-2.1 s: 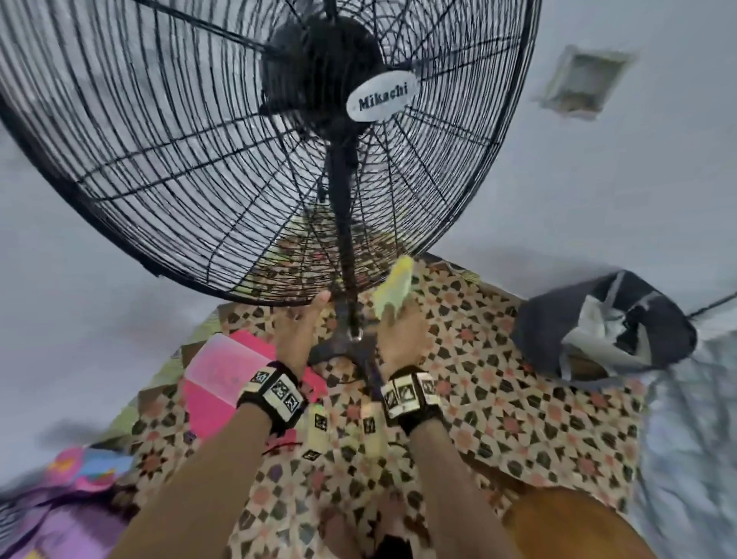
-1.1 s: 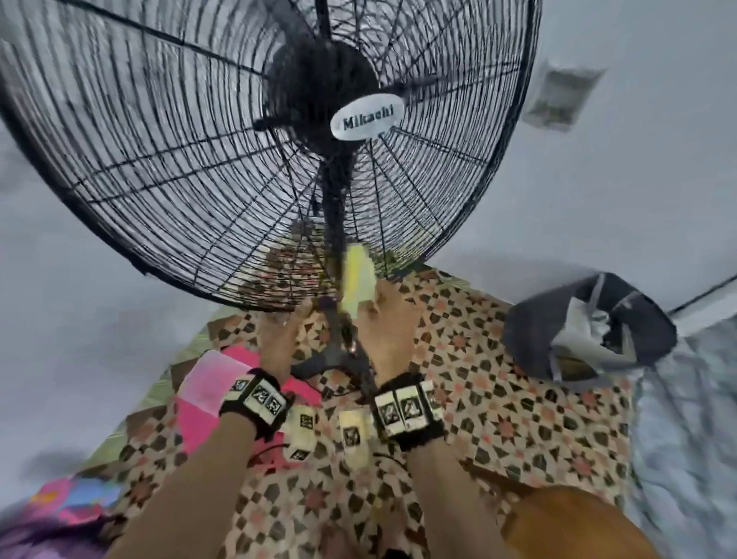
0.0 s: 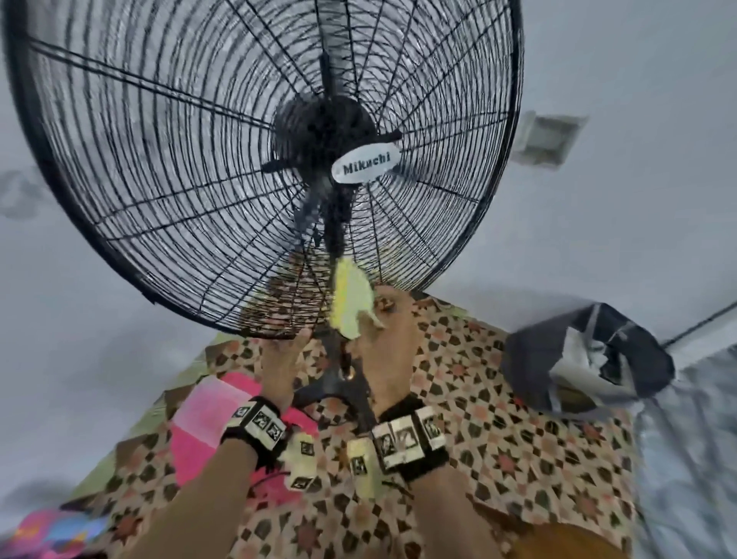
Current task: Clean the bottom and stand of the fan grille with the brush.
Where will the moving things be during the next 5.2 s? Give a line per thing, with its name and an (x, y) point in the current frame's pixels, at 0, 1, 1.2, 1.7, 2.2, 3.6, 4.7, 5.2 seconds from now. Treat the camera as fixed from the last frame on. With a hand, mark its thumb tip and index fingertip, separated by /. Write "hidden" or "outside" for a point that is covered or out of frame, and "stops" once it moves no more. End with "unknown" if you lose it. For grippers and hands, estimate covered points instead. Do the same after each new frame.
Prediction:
yellow and pale green brush: (351, 297) (344, 271) (371, 251) (355, 238) (359, 208) (347, 246) (375, 209) (373, 251)
left hand: (309, 330)/(281, 321) (297, 337)/(293, 330) (297, 332)/(292, 324) (303, 325)/(292, 329) (303, 321)/(280, 323) (329, 311)/(337, 328) (335, 316)/(335, 312) (323, 309)/(332, 320)
right hand: (366, 313)/(378, 293) (367, 287)/(367, 269) (372, 275)/(378, 256) (378, 257)/(373, 245) (366, 230)/(370, 209) (379, 241)/(375, 220) (399, 231)/(402, 190) (395, 256)/(385, 236)

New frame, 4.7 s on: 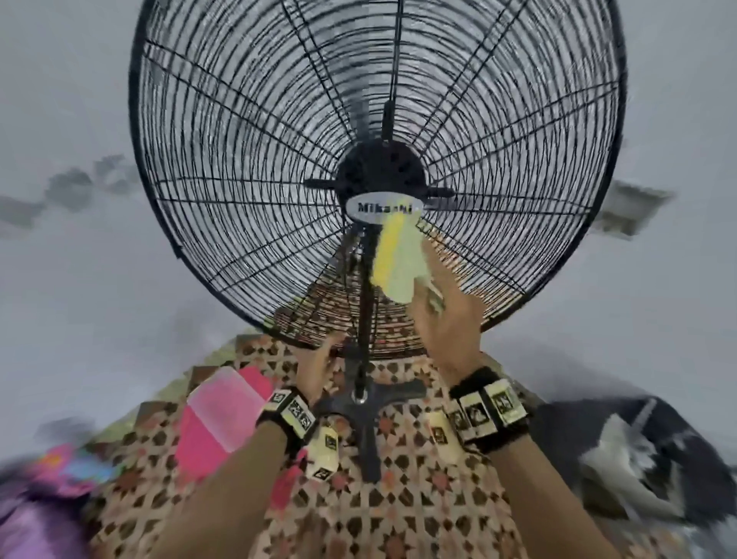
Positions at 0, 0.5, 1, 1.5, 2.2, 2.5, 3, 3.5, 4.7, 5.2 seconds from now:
yellow and pale green brush: (400, 256) (390, 295) (384, 339) (391, 342) (379, 368) (386, 355) (390, 381) (392, 386) (409, 386) (431, 374)
left hand: (346, 346)/(347, 343) (337, 336)/(343, 349) (332, 326)/(346, 346) (341, 326)/(340, 336) (333, 327)/(334, 341) (331, 332)/(340, 364) (343, 329)/(335, 362) (342, 330)/(339, 357) (344, 334)/(350, 360) unknown
right hand: (420, 283)/(431, 244) (410, 307)/(407, 283) (400, 348)/(401, 311) (405, 357)/(412, 318) (392, 387)/(396, 350) (397, 381)/(398, 348) (396, 407)/(400, 413) (393, 387)/(395, 425) (399, 399)/(404, 415) unknown

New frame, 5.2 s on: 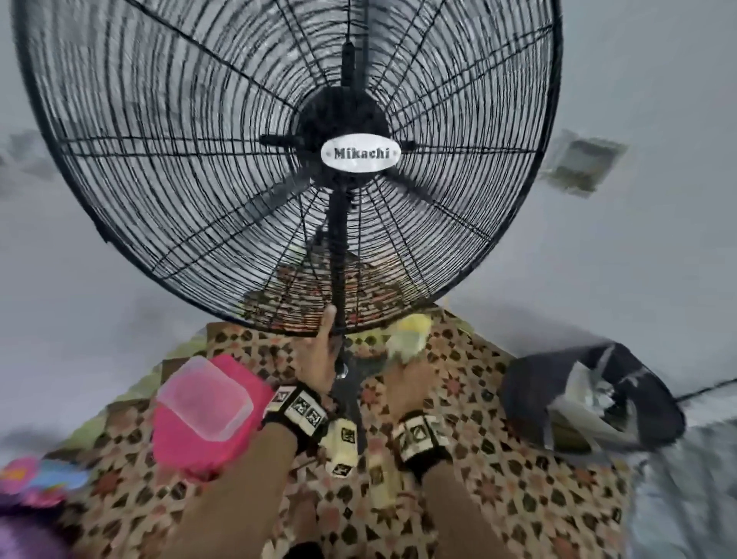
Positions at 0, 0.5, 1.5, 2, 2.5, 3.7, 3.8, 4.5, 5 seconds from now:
yellow and pale green brush: (408, 341) (426, 328) (354, 339) (404, 321) (421, 288) (403, 262) (359, 272) (367, 262) (399, 248)

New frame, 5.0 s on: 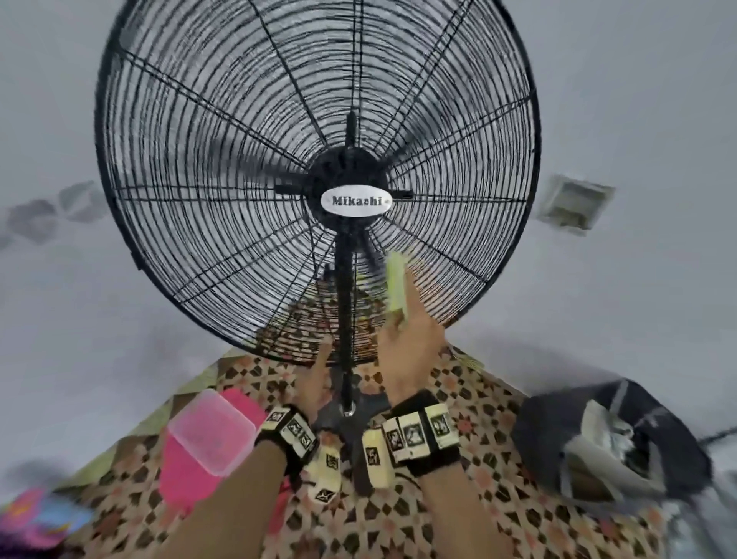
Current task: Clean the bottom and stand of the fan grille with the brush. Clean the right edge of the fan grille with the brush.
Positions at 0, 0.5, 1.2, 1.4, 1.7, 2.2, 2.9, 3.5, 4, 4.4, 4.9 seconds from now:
yellow and pale green brush: (396, 282) (371, 258) (358, 268) (386, 250) (373, 246) (360, 246) (345, 242) (378, 298) (356, 305) (360, 300) (344, 264)
left hand: (327, 339)/(341, 369) (331, 337)/(331, 347) (332, 327)/(331, 358) (324, 333)/(322, 366) (325, 338)/(328, 358) (330, 331)/(332, 364) (336, 355)/(325, 348) (320, 322)/(295, 338) (335, 296)/(337, 296) (345, 291)/(343, 255) (326, 266)/(314, 232)
right hand: (389, 313)/(413, 269) (366, 293)/(379, 245) (362, 293)/(371, 249) (379, 281)/(401, 236) (372, 276)/(389, 228) (363, 271)/(375, 224) (350, 273)/(355, 227) (385, 314)/(393, 290) (425, 300)/(444, 278) (472, 277)/(500, 294) (474, 282)/(507, 302)

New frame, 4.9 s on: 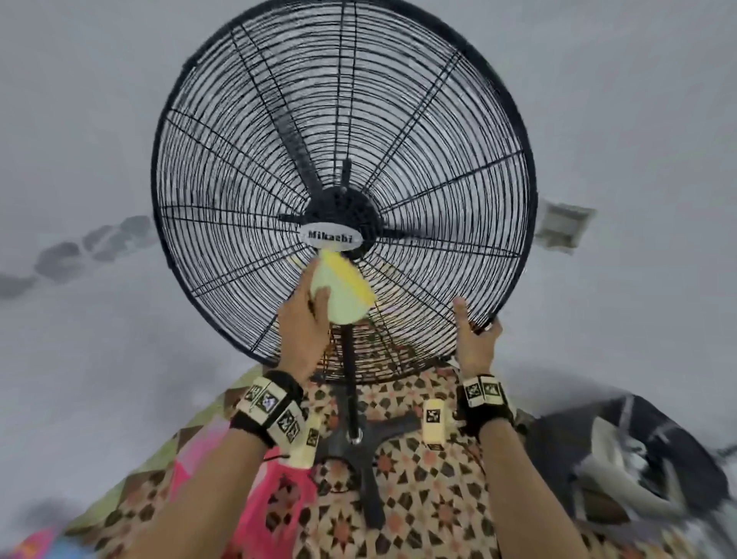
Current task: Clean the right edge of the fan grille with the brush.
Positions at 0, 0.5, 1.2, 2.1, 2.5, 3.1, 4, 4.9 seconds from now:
yellow and pale green brush: (342, 287) (355, 316) (354, 325) (379, 417) (375, 394) (385, 407) (365, 409) (356, 392)
left hand: (326, 289)/(315, 260) (339, 313)/(329, 289) (335, 324)/(326, 298) (367, 401)/(371, 373) (363, 390)/(358, 365) (387, 405)/(377, 417) (370, 411)/(362, 423) (354, 394)/(354, 406)
right hand: (461, 299)/(496, 317) (459, 299)/(495, 318) (458, 300)/(495, 321) (445, 311)/(491, 339) (444, 312)/(486, 336) stops

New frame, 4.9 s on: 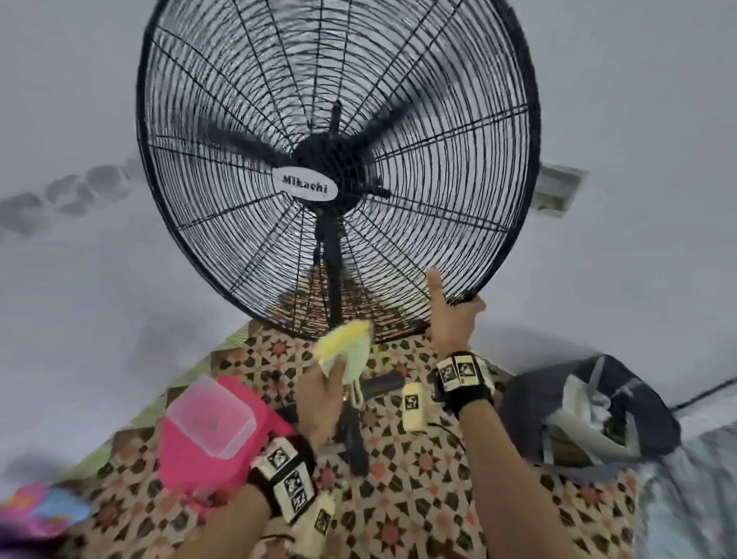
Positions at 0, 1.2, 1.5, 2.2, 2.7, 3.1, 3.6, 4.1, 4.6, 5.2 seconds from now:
yellow and pale green brush: (344, 349) (357, 247) (362, 241) (321, 234) (322, 242) (333, 229) (323, 260) (329, 256) (340, 275) (326, 281)
left hand: (342, 351)/(342, 364) (338, 259)/(342, 233) (366, 286)/(337, 224) (311, 248)/(295, 204) (312, 250)/(298, 209) (315, 243)/(303, 202) (312, 266)/(298, 231) (316, 264)/(302, 227) (325, 284)/(314, 248) (311, 288)/(298, 254)
right hand: (433, 270)/(473, 293) (436, 273)/(473, 293) (431, 271)/(469, 290) (430, 270)/(467, 292) (430, 274)/(467, 292) (428, 273)/(476, 296) (424, 274)/(473, 298) (419, 279)/(472, 302) (420, 279)/(470, 304) (404, 285)/(466, 316)

